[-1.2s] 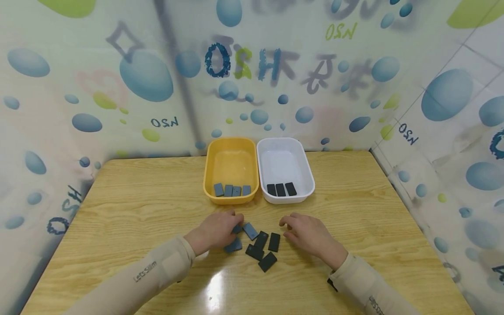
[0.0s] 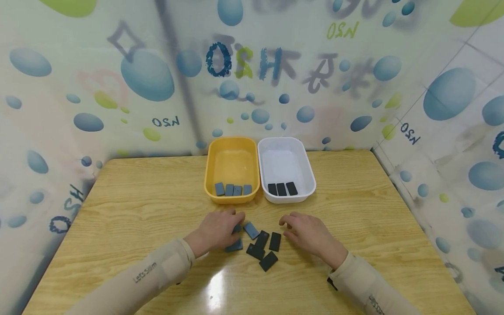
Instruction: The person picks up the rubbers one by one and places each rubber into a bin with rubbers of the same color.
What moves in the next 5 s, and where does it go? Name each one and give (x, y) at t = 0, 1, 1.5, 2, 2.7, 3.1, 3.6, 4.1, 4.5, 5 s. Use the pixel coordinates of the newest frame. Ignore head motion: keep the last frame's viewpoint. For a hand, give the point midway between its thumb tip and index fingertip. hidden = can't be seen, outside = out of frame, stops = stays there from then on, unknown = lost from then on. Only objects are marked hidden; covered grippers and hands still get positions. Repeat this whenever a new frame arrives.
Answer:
blue rubber: (237, 228) (238, 221) (234, 207) (229, 196) (223, 184) (221, 177) (226, 172) (228, 170) hidden hidden
left hand: (234, 230) (236, 225) (234, 210) (230, 199) (222, 187) (221, 178) (224, 174) stops

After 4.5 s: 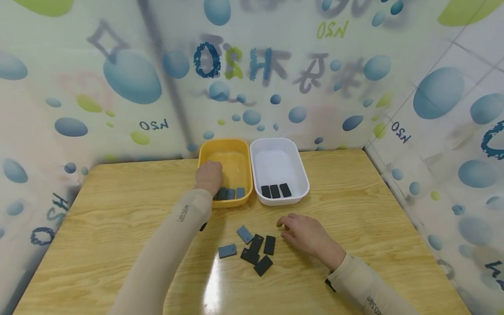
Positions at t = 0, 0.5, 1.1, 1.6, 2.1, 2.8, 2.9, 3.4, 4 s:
left hand: (214, 176) (214, 177) (213, 176) (214, 178) (223, 186) (223, 197) (224, 202) (229, 218) (237, 229)

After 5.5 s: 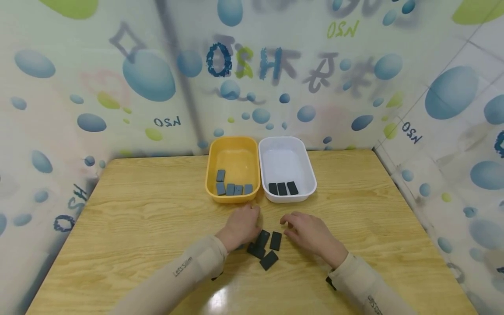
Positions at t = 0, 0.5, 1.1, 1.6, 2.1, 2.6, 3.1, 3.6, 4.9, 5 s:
blue rubber: hidden hidden (258, 223) (252, 214) (246, 199) (236, 177) (233, 166) hidden hidden hidden
left hand: (253, 224) (254, 225) (258, 225) (252, 216) (246, 200) (236, 179) (232, 169) (230, 171) (231, 172) (232, 175)
right hand: (279, 229) (280, 228) (278, 228) (274, 228) (269, 226) stops

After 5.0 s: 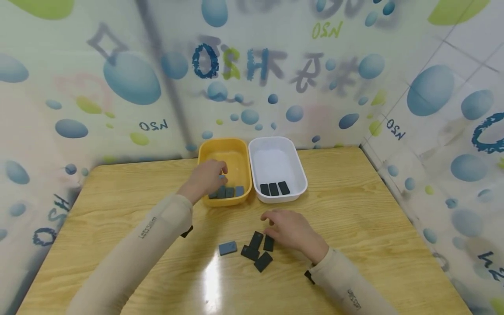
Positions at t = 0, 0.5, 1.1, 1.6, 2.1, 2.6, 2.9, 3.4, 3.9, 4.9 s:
black rubber: (269, 242) (269, 242) (269, 242) (269, 241) (268, 240) (266, 237) (266, 236) (266, 234) (268, 229) (276, 216)
left hand: (222, 177) (227, 199) (230, 226) (229, 232) (231, 235) stops
right hand: (259, 226) (264, 228) (265, 234) (262, 235) (261, 237) (260, 238) (261, 238) (262, 236) (262, 230) (267, 217)

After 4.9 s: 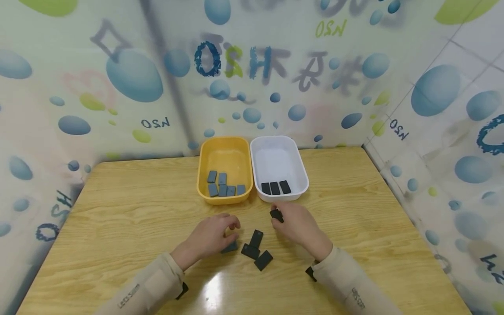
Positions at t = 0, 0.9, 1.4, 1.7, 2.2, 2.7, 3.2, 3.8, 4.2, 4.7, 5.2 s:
black rubber: (276, 215) (273, 182) (270, 169) (268, 167) (262, 170) hidden hidden hidden (263, 176) stops
left hand: (235, 233) (239, 229) (238, 229) (237, 229) (237, 231) (240, 231) (239, 230) (232, 230) (228, 233) (229, 240) (228, 244)
right hand: (268, 216) (266, 183) (265, 171) (262, 171) (259, 174) (258, 174) (257, 176) (257, 171) (259, 172) (259, 198) (262, 221)

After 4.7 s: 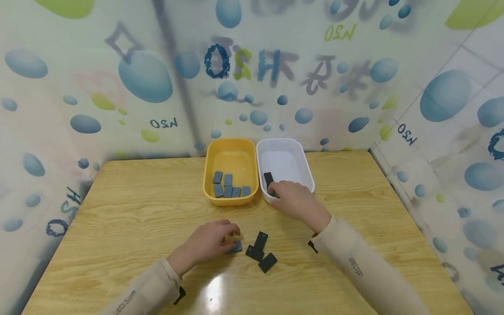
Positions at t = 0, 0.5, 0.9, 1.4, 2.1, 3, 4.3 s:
blue rubber: (235, 248) (234, 247) (234, 246) (234, 247) (236, 247) (233, 243) (236, 210)
left hand: (234, 241) (232, 245) (234, 247) (235, 247) (235, 248) (234, 245) (237, 213)
right hand: (265, 200) (267, 223) (266, 231) stops

